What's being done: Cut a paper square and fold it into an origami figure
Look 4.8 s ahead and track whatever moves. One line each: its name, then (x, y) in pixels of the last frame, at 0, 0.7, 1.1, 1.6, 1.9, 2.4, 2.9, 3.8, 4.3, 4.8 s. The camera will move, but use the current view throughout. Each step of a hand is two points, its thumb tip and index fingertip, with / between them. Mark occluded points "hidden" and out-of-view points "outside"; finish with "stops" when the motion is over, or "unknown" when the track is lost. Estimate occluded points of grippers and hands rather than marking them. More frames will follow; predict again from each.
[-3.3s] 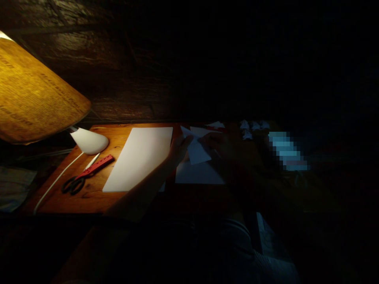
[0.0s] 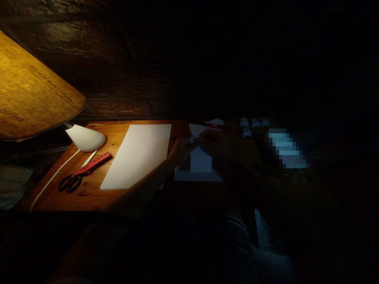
partly folded white origami paper: (200, 158) (203, 164) stops
left hand: (201, 141)/(191, 149) (206, 152)/(195, 157) (207, 152)/(196, 157) (206, 156)/(201, 160) (206, 155)/(202, 159) (206, 153)/(199, 157) (205, 154)/(197, 158) (207, 155)/(192, 159) stops

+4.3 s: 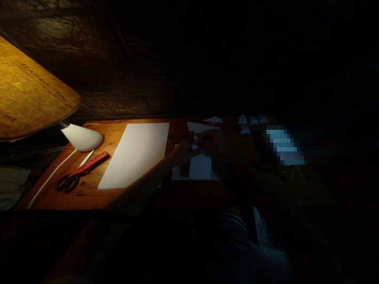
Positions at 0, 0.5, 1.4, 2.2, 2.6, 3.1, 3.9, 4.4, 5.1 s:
partly folded white origami paper: (200, 162) (200, 162) (196, 150) (194, 147) (194, 147) (193, 145) (193, 142) (193, 142) (194, 147)
left hand: (202, 152)/(190, 157) (203, 152)/(190, 156) (196, 139)/(193, 141) (189, 132)/(185, 136) (189, 132)/(185, 136) (187, 130)/(184, 135) (186, 128)/(182, 133) (186, 129)/(182, 134) (189, 132)/(184, 136)
right hand: (192, 140)/(200, 146) (192, 139)/(199, 145) (196, 138)/(199, 141) (195, 136)/(200, 142) (197, 136)/(202, 142) (200, 136)/(201, 140) (202, 134)/(204, 138) (202, 131)/(204, 138) (197, 136)/(199, 140)

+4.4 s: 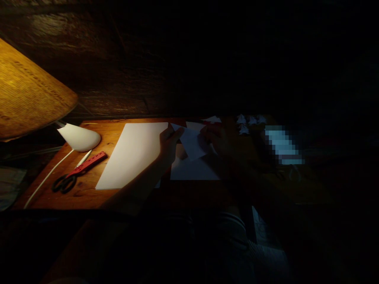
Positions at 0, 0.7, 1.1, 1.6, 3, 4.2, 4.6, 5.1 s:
partly folded white origami paper: (192, 142) (192, 147) (191, 148) (192, 150) (189, 146) (195, 149) (196, 153) (195, 152)
left hand: (185, 129)/(181, 133) (188, 132)/(183, 136) (193, 136)/(188, 135) (194, 135)/(189, 137) (179, 127)/(173, 133) (194, 139)/(192, 138) stops
right hand: (200, 131)/(202, 138) (196, 136)/(198, 140) (195, 136)/(197, 140) (192, 136)/(196, 142) (195, 138)/(198, 142) stops

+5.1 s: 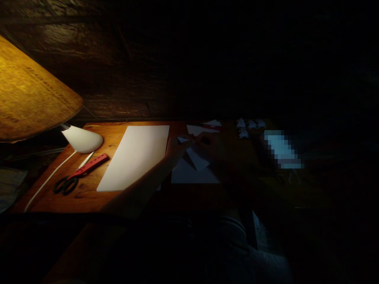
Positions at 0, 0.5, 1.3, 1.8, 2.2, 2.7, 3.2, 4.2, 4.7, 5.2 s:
partly folded white origami paper: (195, 155) (194, 152) (191, 152) (192, 153) (189, 151) (186, 153) (187, 153) (188, 152) (189, 150) (188, 149)
left hand: (194, 142)/(191, 142) (194, 142)/(191, 141) (195, 141)/(190, 140) (194, 141)/(189, 141) (186, 137)/(181, 137) (184, 135)/(178, 139) (180, 133)/(177, 137) (178, 129)/(178, 135) (194, 141)/(189, 136) (195, 142)/(190, 137)
right hand: (196, 142)/(197, 144) (198, 138)/(198, 142) (196, 141)/(196, 143) (196, 141)/(196, 144) (195, 143)/(196, 146) (192, 148)/(196, 150) (192, 149)/(196, 150) (195, 146)/(196, 149) (196, 143)/(198, 147) (196, 142)/(197, 144)

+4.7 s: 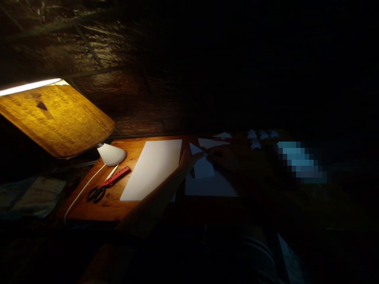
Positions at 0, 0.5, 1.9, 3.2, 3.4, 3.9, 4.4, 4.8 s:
left hand: (206, 153)/(201, 149) (207, 154)/(202, 150) (205, 152)/(202, 151) (206, 155)/(202, 151) (206, 156)/(203, 152) (205, 154)/(201, 152) (206, 153)/(201, 151) (199, 148)/(194, 149)

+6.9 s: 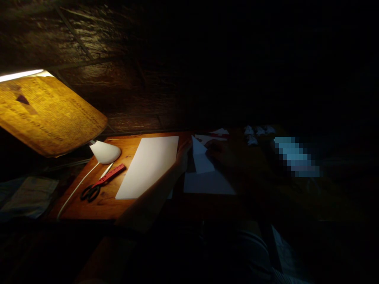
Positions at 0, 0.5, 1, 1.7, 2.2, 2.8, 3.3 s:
left hand: (193, 140)/(197, 142) (196, 140)/(196, 145) (205, 149)/(202, 146) (200, 154)/(199, 152) (194, 137)/(205, 147) (201, 155)/(203, 153) (203, 158)/(203, 157)
right hand: (208, 153)/(207, 150) (201, 158)/(202, 151) (208, 146)/(212, 152) stops

